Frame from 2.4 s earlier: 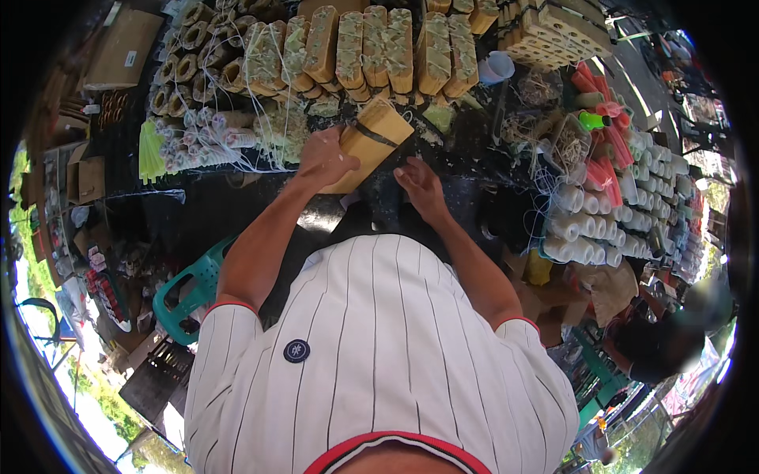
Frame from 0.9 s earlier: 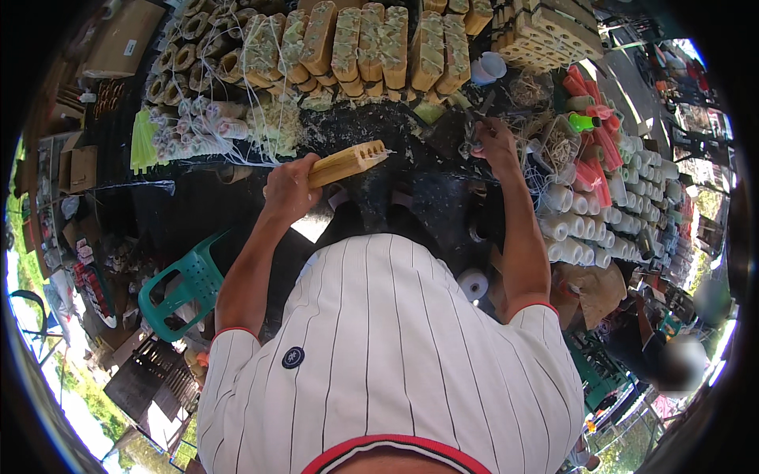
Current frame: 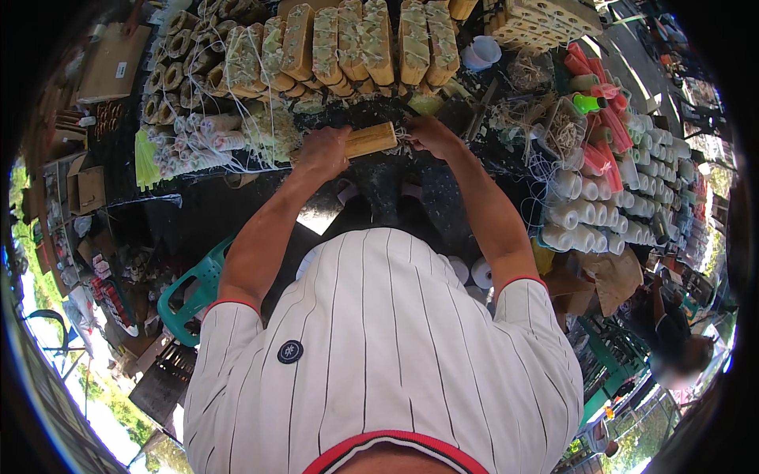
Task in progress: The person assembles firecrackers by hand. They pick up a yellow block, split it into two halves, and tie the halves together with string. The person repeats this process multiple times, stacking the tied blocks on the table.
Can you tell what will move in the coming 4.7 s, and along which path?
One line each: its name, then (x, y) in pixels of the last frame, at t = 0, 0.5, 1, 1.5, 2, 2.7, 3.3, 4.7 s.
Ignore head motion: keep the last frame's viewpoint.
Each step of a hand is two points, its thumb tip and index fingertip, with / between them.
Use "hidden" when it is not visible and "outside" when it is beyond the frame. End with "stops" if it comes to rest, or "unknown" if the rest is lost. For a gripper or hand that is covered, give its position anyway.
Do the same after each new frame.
yellow four-hole mold with black straps: (353, 143) (350, 148) (353, 154) (373, 123) (371, 127) (381, 144) (361, 13) hidden
small knife: (409, 124) (396, 125) (468, 105) stops
left hand: (342, 160)/(347, 131) (349, 153)/(350, 140) (344, 167)/(347, 148) (359, 153)/(352, 127) (353, 153)/(338, 114) (351, 166)/(352, 135) (246, 54)/(211, 23) (301, 233)/(289, 222)
right hand: (403, 138)/(403, 137) (387, 126)/(396, 130) (416, 137)/(426, 128) (399, 125)/(398, 107) (397, 133)/(404, 106) (426, 130)/(409, 140) (411, 9)/(399, 12) outside

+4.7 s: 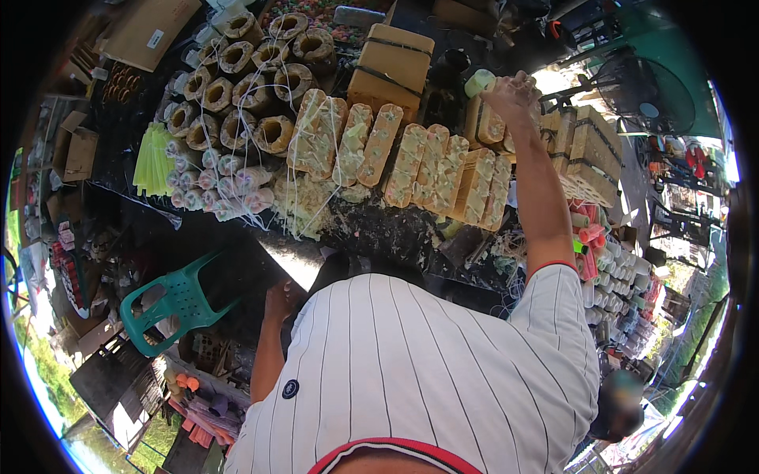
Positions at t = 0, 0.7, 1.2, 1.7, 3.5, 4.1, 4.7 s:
yellow grooved mold half: (490, 122) (490, 93) (452, 233) (416, 247) (379, 253) (378, 249) (386, 261)
yellow grooved mold half: (498, 124) (494, 106) (450, 250) (412, 256) (384, 259) (383, 258) (386, 250)
black rubber strap: hidden (498, 98) (426, 245) (379, 246) (397, 284) (516, 278) hidden
left hand: (300, 294)/(289, 279) (290, 293)/(283, 279) (407, 264)/(397, 217) (389, 272)/(393, 248) (371, 258)/(366, 244) (363, 250)/(364, 241) (366, 242)/(371, 235)
right hand: (485, 90)/(506, 85) (504, 73)/(522, 67) (481, 284)/(454, 224) (429, 279)/(433, 249) (428, 276)/(435, 266) (521, 272)/(522, 273) (402, 285)/(418, 256)

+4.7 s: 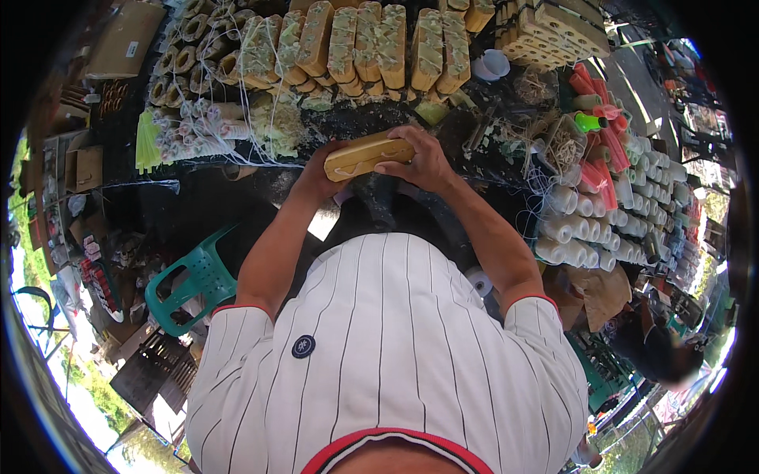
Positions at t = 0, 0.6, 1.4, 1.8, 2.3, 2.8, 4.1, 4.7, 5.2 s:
yellow grooved mold half: (370, 162) (350, 139) (351, 145) (360, 144) (359, 138) (365, 131) (362, 131) stops
yellow grooved mold half: (368, 149) (352, 126) (353, 133) (364, 131) (363, 126) stops
dark metal scraper: (457, 127) (457, 127) (457, 127) (456, 126) (462, 127) (480, 163) (423, 161) (420, 164) (414, 161)
left hand: (346, 147)/(354, 144) (347, 117)/(334, 113) (346, 124)/(330, 117) (364, 129)/(337, 109) (364, 123)/(339, 106) (372, 114)/(350, 100) (366, 115)/(345, 104) (367, 115)/(347, 104) (362, 119)/(345, 106)
right hand: (379, 171)/(392, 136) (362, 146)/(378, 131) (445, 136)/(461, 144) (441, 144)/(483, 134) (446, 147)/(491, 137) (486, 155)/(488, 158) (430, 178)/(428, 166) (430, 178)/(428, 167) (427, 179)/(429, 174)

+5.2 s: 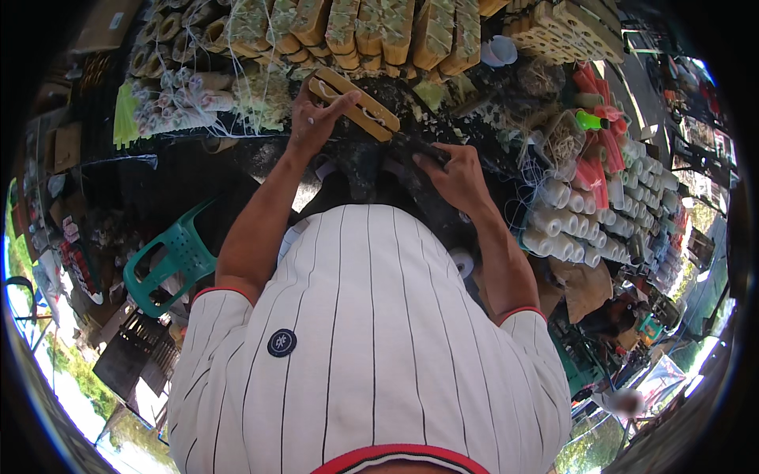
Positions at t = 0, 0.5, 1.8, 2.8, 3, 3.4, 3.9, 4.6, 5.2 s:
yellow grooved mold half: (351, 110) (347, 114) (259, 164) (285, 134) (290, 127) (295, 123) (294, 116) (295, 113) (290, 117)
yellow grooved mold half: (359, 97) (356, 101) (402, 137) (383, 124) (384, 125) (374, 123) stops
dark metal scraper: (417, 147) (476, 95) hidden hidden hidden hidden hidden hidden hidden
bunch of yellow-green candles: hidden hidden (262, 163) (292, 131) (299, 125) (302, 120) (306, 129) (313, 111) (340, 112)
left hand: (356, 94)/(337, 79) (350, 98)/(329, 79) (221, 197)/(221, 168) (280, 133)/(283, 119) (290, 126)/(296, 110) (300, 127)/(301, 106) (302, 118)/(303, 110) (291, 101)/(300, 95) (271, 104)/(271, 100)
right hand: (421, 162)/(423, 157) (460, 98)/(493, 90) (442, 102)/(435, 104) (401, 94)/(411, 95) (401, 94)/(413, 97) (381, 97)/(398, 101) (300, 91)/(299, 96) (309, 139)/(321, 139) (352, 101)/(351, 113)

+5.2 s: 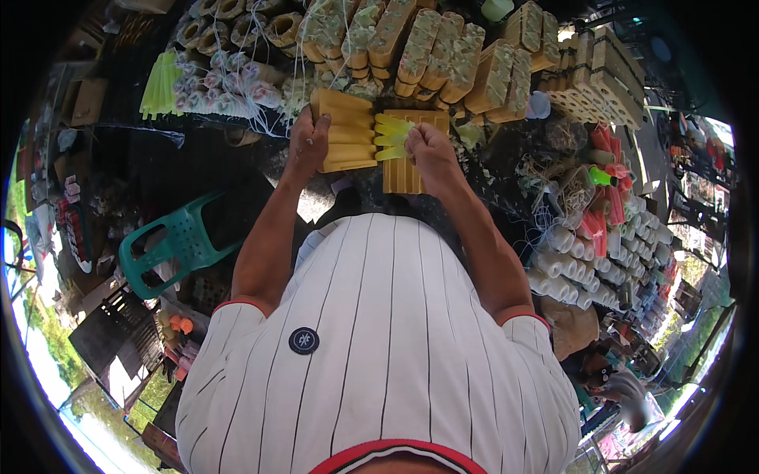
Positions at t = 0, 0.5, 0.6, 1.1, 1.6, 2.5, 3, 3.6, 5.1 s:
bunch of yellow-green candles: (395, 136) (442, 115) (442, 116) (406, 125) (382, 150) (161, 89) (165, 83) (160, 74) (158, 83)
white wick string: hidden hidden hidden hidden hidden hidden (363, 37) (365, 4) (559, 35)
left hand: (328, 113)/(325, 108) (308, 104)/(300, 99) (306, 105)/(297, 98) (424, 168)/(412, 78) (400, 165)/(388, 138) (159, 85)/(156, 81) (170, 76)/(161, 75) (172, 53)/(160, 44) (513, 40)/(527, 61)
right hand: (407, 129)/(405, 140) (456, 98)/(457, 116) (459, 96)/(460, 113) (420, 101)/(429, 110) (366, 93)/(370, 82) (359, 184)/(360, 188) (363, 68)/(371, 63) (385, 15)/(382, 17) unknown

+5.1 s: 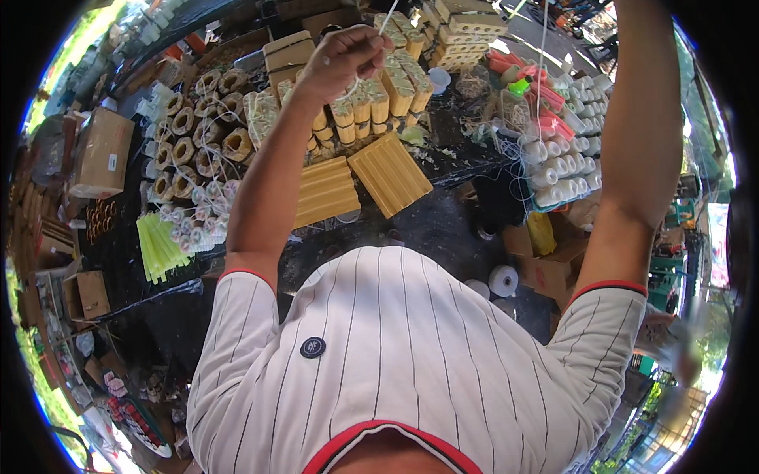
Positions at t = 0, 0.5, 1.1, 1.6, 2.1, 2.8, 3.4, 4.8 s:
small knife: hidden hidden hidden hidden hidden hidden (453, 120) (398, 196)
white wick string: (389, 17) (453, 25) (508, 81) (478, 77) (335, 222) (389, 198) (391, 192) (377, 178)
left hand: (376, 41)/(393, 46) (450, 40)/(462, 46) (490, 111)/(495, 126) (444, 138)/(438, 150) (307, 249)/(303, 220) (383, 199)/(384, 200) (385, 196)/(385, 199) (370, 183)/(370, 181)

